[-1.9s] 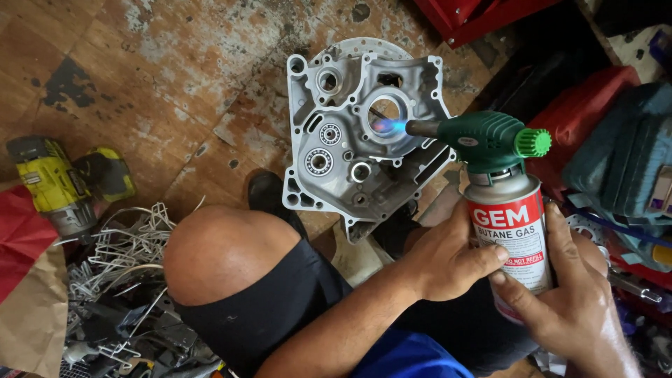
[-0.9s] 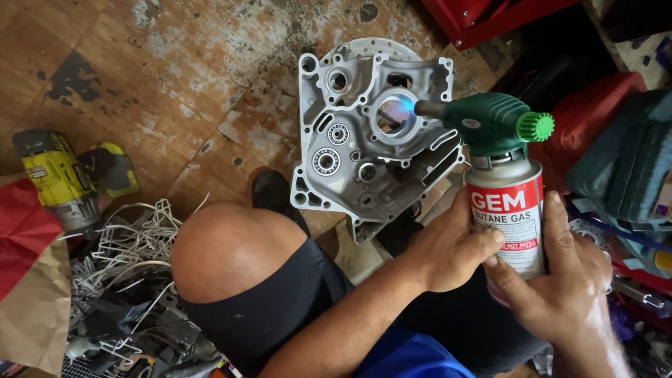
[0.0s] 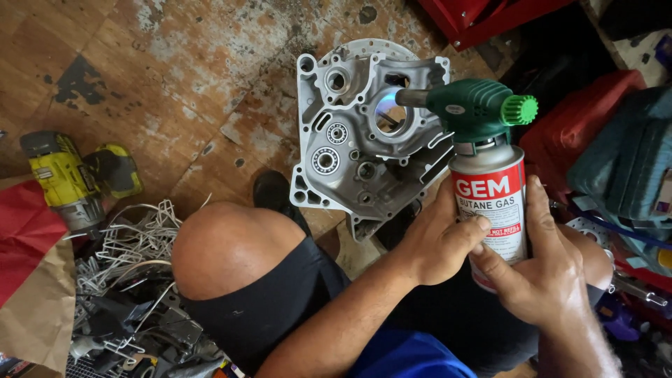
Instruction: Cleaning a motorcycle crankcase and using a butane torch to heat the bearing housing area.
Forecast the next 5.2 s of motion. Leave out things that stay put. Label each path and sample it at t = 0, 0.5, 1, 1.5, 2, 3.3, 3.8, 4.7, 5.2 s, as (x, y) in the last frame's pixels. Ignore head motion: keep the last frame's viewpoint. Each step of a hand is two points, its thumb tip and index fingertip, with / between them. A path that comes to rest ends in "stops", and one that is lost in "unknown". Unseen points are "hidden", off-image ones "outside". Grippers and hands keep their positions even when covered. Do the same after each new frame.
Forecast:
butane torch with green head and red-and-white canister: (484, 187) (483, 186) (484, 192) (490, 199) (496, 203) (496, 194) (496, 189) (489, 182) (485, 179)
left hand: (477, 228)/(485, 172) (479, 228)/(478, 171) (485, 233)/(480, 174) (491, 243)/(493, 192) (492, 249)/(486, 201) (494, 236)/(501, 191) (492, 229)/(506, 185) (484, 222)/(494, 168) (479, 222)/(488, 167)
right hand: (482, 252)/(538, 185) (481, 252)/(537, 182) (488, 260)/(535, 187) (497, 267)/(540, 191) (503, 274)/(544, 199) (500, 260)/(555, 192) (497, 248)/(555, 187) (488, 245)/(546, 180) (482, 245)/(540, 176)

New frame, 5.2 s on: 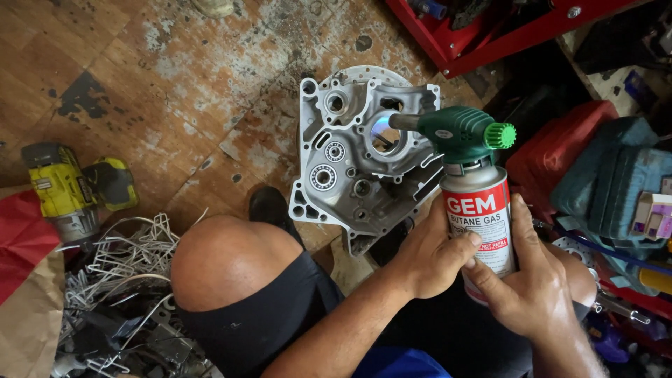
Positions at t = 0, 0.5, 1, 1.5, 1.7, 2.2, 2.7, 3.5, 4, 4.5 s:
butane torch with green head and red-and-white canister: (474, 204) (474, 205) (476, 211) (483, 218) (486, 220) (490, 225) (492, 225) (487, 221) (483, 214) (479, 209)
left hand: (469, 243)/(476, 192) (472, 245)/(471, 191) (476, 252)/(473, 202) (483, 260)/(480, 209) (486, 262)/(483, 216) (489, 266)/(481, 225) (486, 266)/(487, 222) (478, 259)/(484, 214) (474, 253)/(485, 209) (469, 249)/(482, 202)
right hand: (472, 266)/(523, 202) (473, 269)/(522, 204) (480, 275)/(521, 208) (492, 283)/(530, 214) (495, 285)/(529, 217) (501, 291)/(538, 223) (501, 291)/(545, 226) (492, 281)/(539, 217) (486, 268)/(540, 210) (480, 263)/(536, 204)

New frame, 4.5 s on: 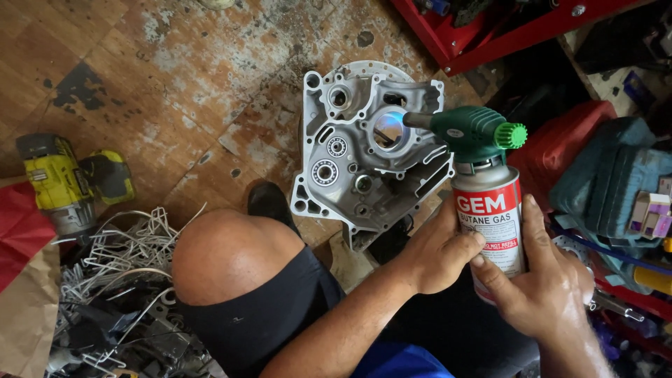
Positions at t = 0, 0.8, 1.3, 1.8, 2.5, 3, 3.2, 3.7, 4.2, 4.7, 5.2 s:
butane torch with green head and red-and-white canister: (483, 204) (479, 199) (479, 202) (484, 209) (487, 219) (491, 223) (493, 225) (492, 227) (491, 224) (487, 213) (480, 203)
left hand: (473, 244)/(486, 198) (471, 242)/(476, 190) (474, 244)/(477, 192) (483, 251)/(485, 205) (486, 262)/(482, 214) (489, 266)/(484, 222) (489, 269)/(486, 222) (487, 267)/(490, 220) (487, 260)/(491, 214) (482, 248)/(487, 203) (476, 239)/(484, 196)
right hand: (483, 258)/(540, 200) (478, 259)/(533, 197) (479, 259)/(533, 195) (487, 272)/(534, 202) (496, 283)/(532, 214) (501, 289)/(540, 221) (502, 291)/(541, 223) (499, 293)/(543, 226) (494, 287)/(544, 224) (488, 265)/(538, 209) (479, 254)/(536, 200)

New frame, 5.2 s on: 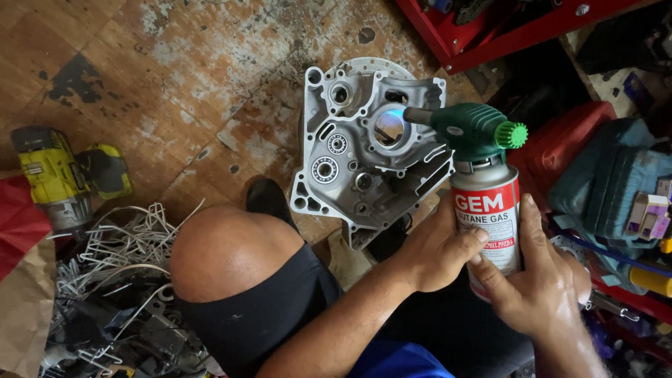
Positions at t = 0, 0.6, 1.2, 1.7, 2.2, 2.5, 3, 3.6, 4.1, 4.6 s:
butane torch with green head and red-and-white canister: (483, 203) (476, 198) (477, 203) (483, 211) (489, 218) (492, 221) (492, 225) (490, 223) (487, 212) (480, 202)
left hand: (479, 239)/(487, 196) (472, 237)/(469, 184) (477, 244)/(473, 193) (480, 257)/(486, 212) (484, 263)/(483, 214) (487, 266)/(483, 220) (487, 268)/(487, 219) (488, 263)/(500, 219) (485, 251)/(493, 205) (478, 241)/(491, 196)
right hand: (481, 254)/(539, 201) (474, 257)/(525, 196) (479, 263)/(527, 198) (490, 276)/(528, 211) (495, 283)/(532, 215) (499, 288)/(536, 220) (495, 289)/(536, 225) (489, 286)/(535, 227) (484, 272)/(536, 215) (475, 262)/(529, 207)

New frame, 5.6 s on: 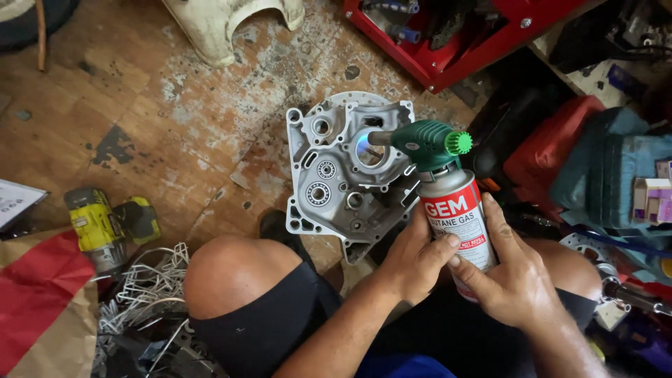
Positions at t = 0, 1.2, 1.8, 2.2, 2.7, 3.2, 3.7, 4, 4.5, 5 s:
butane torch with green head and red-and-white canister: (448, 206) (437, 204) (442, 211) (450, 209) (447, 201) (437, 203) (432, 205) (430, 205) (432, 209) (438, 217)
left hand: (450, 244)/(446, 193) (444, 247)/(445, 201) (447, 256)/(451, 210) (450, 249)/(458, 210) (440, 233)/(449, 212) (434, 236)/(441, 212) (433, 238)/(440, 213) (429, 240)/(435, 211) (437, 248)/(445, 219) (437, 258)/(447, 226)
right hand: (458, 265)/(492, 203) (451, 266)/(471, 204) (452, 273)/(476, 212) (458, 274)/(485, 213) (455, 266)/(488, 204) (446, 268)/(478, 204) (443, 269)/(474, 204) (443, 270)/(473, 203) (448, 274)/(471, 207) (456, 282)/(475, 217)

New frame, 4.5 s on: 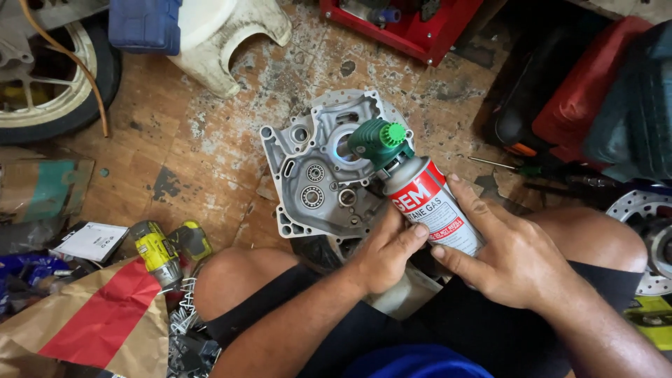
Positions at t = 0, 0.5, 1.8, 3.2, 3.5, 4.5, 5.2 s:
butane torch with green head and red-and-white canister: (415, 192) (425, 199) (440, 199) (419, 186) (418, 188) (420, 195) (433, 200)
left hand: (421, 231)/(431, 200) (427, 242)/(438, 207) (439, 240)/(453, 204) (419, 224)/(432, 196) (419, 225)/(433, 199) (421, 235)/(433, 204) (430, 246)/(443, 208)
right hand: (445, 256)/(460, 181) (456, 264)/(469, 191) (463, 265)/(487, 192) (441, 248)/(464, 173) (441, 250)/(463, 175) (449, 258)/(465, 184) (461, 266)/(476, 191)

